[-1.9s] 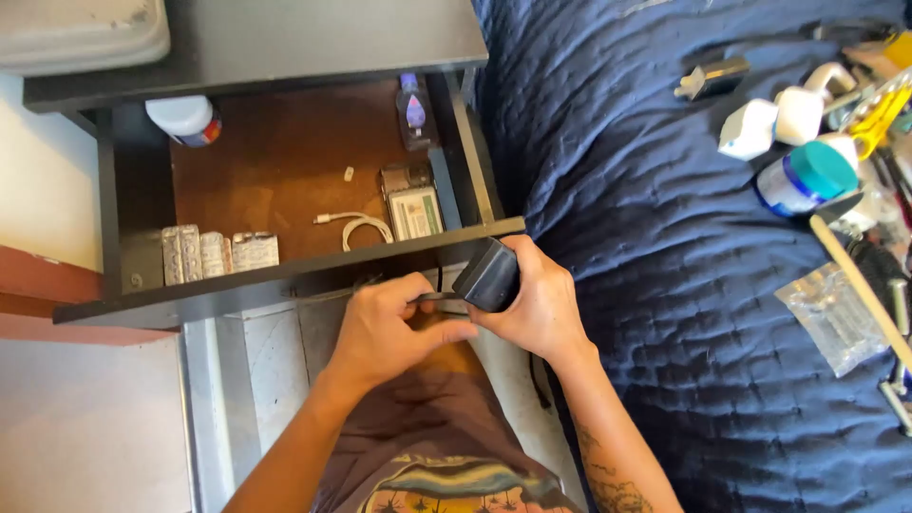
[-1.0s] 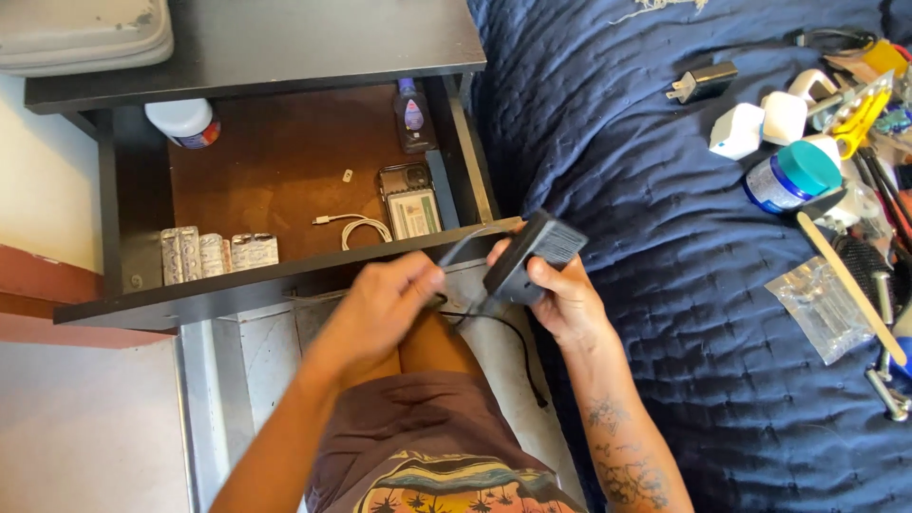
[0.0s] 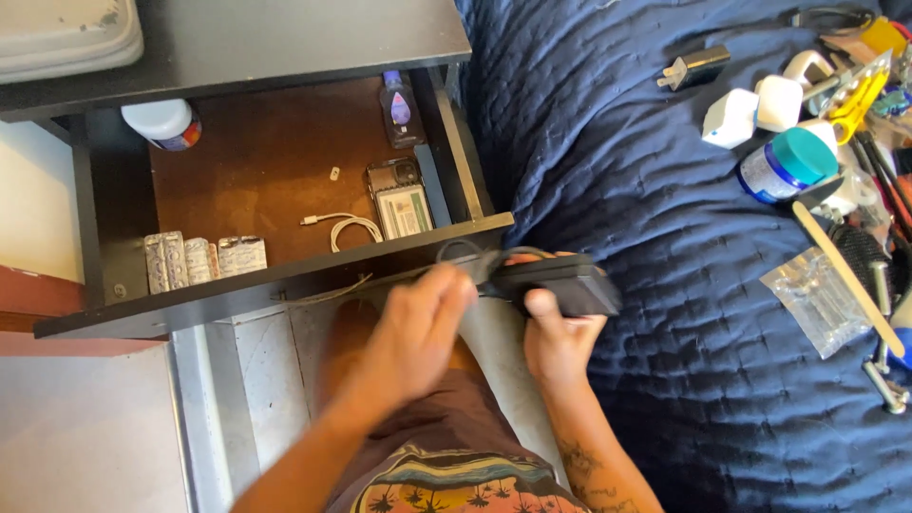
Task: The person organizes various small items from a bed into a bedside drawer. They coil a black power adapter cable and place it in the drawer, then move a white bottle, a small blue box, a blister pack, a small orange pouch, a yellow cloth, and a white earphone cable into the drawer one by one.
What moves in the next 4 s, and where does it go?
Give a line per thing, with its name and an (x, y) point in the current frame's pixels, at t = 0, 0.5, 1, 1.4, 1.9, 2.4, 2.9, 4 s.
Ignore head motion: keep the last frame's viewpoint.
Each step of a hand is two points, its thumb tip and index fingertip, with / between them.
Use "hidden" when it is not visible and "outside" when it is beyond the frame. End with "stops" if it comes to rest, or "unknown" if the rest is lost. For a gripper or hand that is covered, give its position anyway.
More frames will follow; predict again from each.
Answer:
black power adapter with cable: (556, 285) (562, 293) (593, 289) (568, 293) (580, 297) (611, 280) (636, 295) (632, 307)
left hand: (465, 286)/(468, 310) (505, 303)/(481, 303) (521, 353)/(530, 353) (491, 297)/(470, 297) (517, 312)/(494, 318) (552, 370)/(537, 388) (545, 373)/(504, 390) (524, 342)/(531, 344)
right hand: (524, 295)/(552, 262) (579, 278)/(550, 275) (613, 273)/(604, 257) (527, 300)/(538, 283) (612, 284)/(573, 266) (650, 278)/(624, 253) (643, 299)/(634, 273) (612, 316)/(671, 306)

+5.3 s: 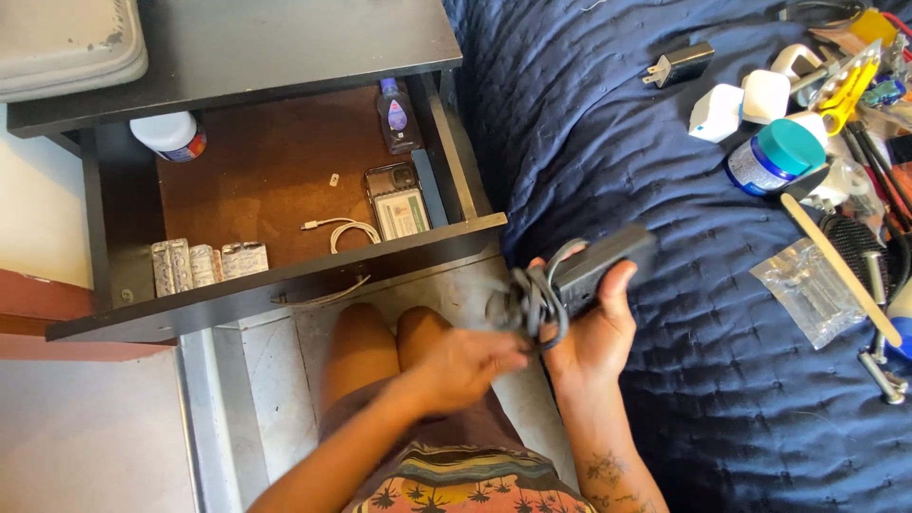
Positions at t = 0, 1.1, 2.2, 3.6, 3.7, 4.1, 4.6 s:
black power adapter with cable: (591, 272) (554, 285) (519, 287) (524, 236) stops
left hand: (524, 358)/(504, 364) (499, 320)/(485, 318) (419, 314)/(434, 294) (419, 273)/(419, 257) (420, 269)/(418, 254) (427, 260)/(422, 241) (415, 257)/(422, 257)
right hand: (630, 264)/(588, 257) (586, 274)/(548, 263) (503, 299)/(563, 276) (528, 216)/(537, 205) (527, 216)/(538, 206) (537, 220)/(551, 210) (544, 218)/(549, 209)

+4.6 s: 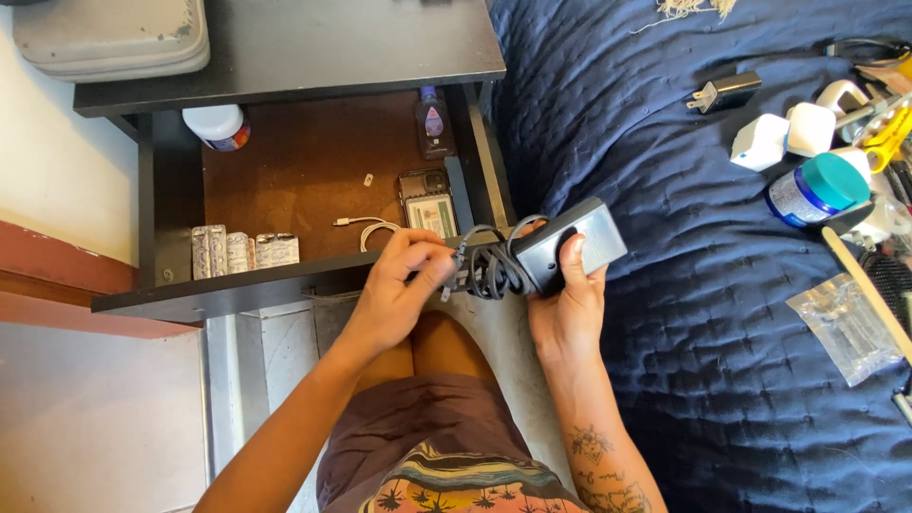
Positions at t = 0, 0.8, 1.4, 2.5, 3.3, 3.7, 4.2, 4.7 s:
black power adapter with cable: (563, 249) (407, 155) (366, 130) (387, 120) (386, 118) (398, 123) (389, 125) (406, 121)
small clear bottle with purple cap: (432, 123) (432, 123) hidden hidden hidden hidden hidden (415, 106)
left hand: (449, 262)/(455, 262) (355, 217)/(346, 181) (333, 132)/(330, 124) (359, 139)/(352, 111) (356, 124)/(347, 114) (374, 139)/(371, 123) (369, 142)/(367, 114) (402, 131)/(401, 118)
right hand: (579, 234)/(583, 224) (416, 137)/(424, 147) (385, 143)/(386, 116) (424, 146)/(420, 119) (430, 140)/(439, 132) (437, 150)/(442, 120) (433, 128)/(436, 119) (429, 135)/(428, 105)

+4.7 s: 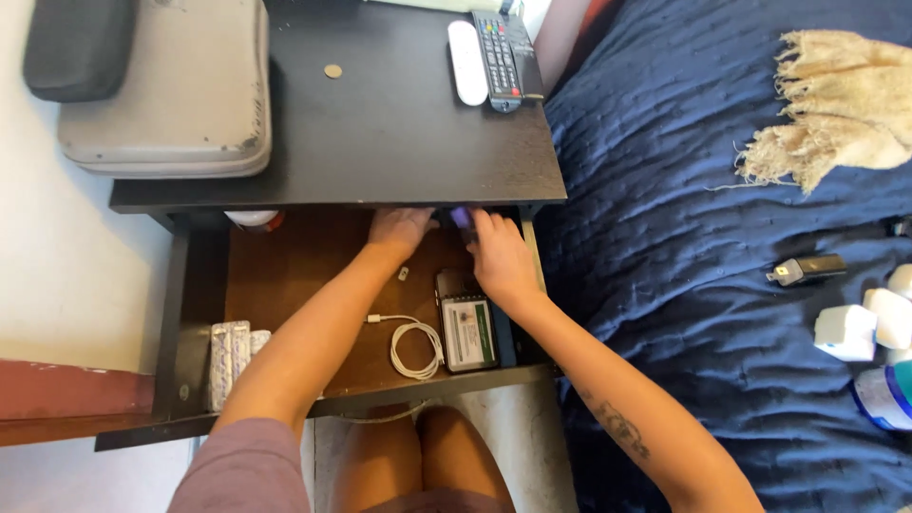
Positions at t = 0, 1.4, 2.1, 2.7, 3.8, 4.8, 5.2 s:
small clear bottle with purple cap: (465, 224) outside hidden hidden outside stops
white lotion bottle with blue cap: hidden hidden outside outside (289, 510) outside hidden
left hand: (437, 228)/(436, 212) (136, 502)/(113, 510) outside outside outside/(240, 487) outside (512, 458)/(504, 450)
right hand: (471, 246)/(474, 217) outside/(175, 491) outside outside outside/(484, 394) outside (527, 498)/(521, 441)

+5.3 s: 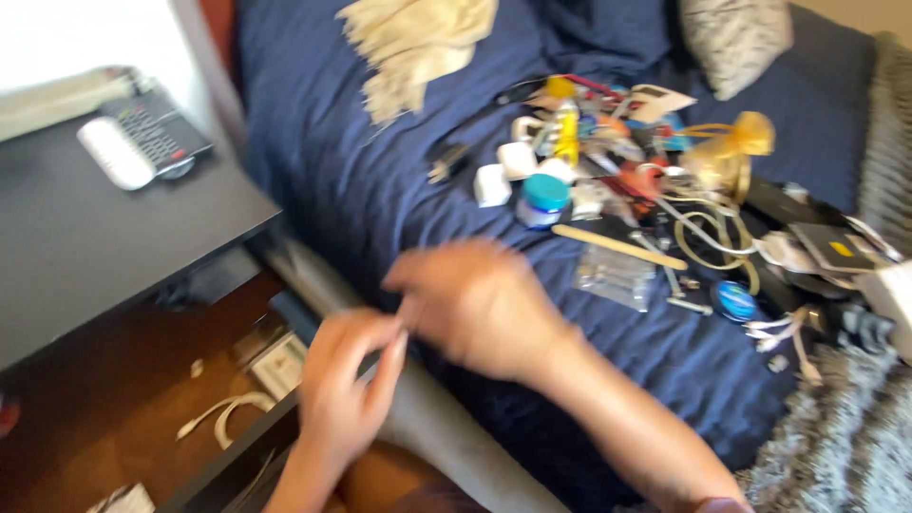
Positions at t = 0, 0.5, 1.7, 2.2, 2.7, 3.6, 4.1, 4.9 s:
small white and blue box: (492, 185) (502, 185) (71, 432) (166, 484) (155, 498) (194, 493) (185, 504) hidden
silver and pink blister pack: (128, 500) (128, 500) (128, 500) (128, 500) (128, 500) (139, 509) outside hidden
left hand: (394, 342)/(393, 337) (508, 202)/(507, 163) (117, 440)/(74, 404) (196, 508)/(186, 479) (183, 446)/(175, 428) (135, 487)/(128, 477) (124, 510)/(128, 504) (486, 273)/(483, 236)
right hand: (406, 306)/(396, 275) (537, 225)/(550, 192) unknown

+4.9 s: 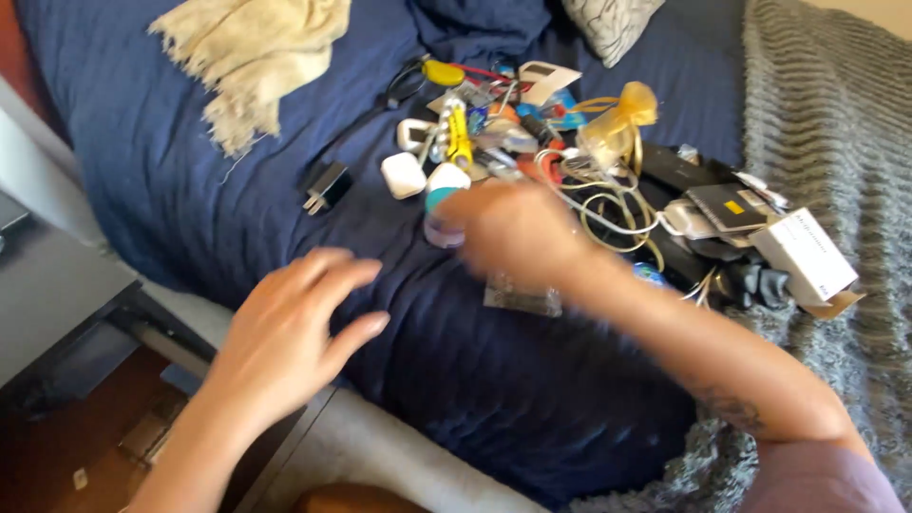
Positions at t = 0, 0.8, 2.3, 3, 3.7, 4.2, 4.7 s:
blue SinteSolda package: (556, 108) (532, 92) (275, 86) outside outside outside outside
white card with dark square: (546, 80) (527, 78) (202, 222) outside outside hidden hidden
left hand: (377, 320)/(368, 276) (476, 211)/(475, 182) (207, 206)/(193, 181) (12, 460)/outside outside/(83, 489) outside outside
right hand: (448, 235)/(444, 227) (554, 76)/(533, 74) (315, 126)/(329, 63) (55, 339)/(44, 319) (144, 464)/(136, 428) outside/(29, 501) outside

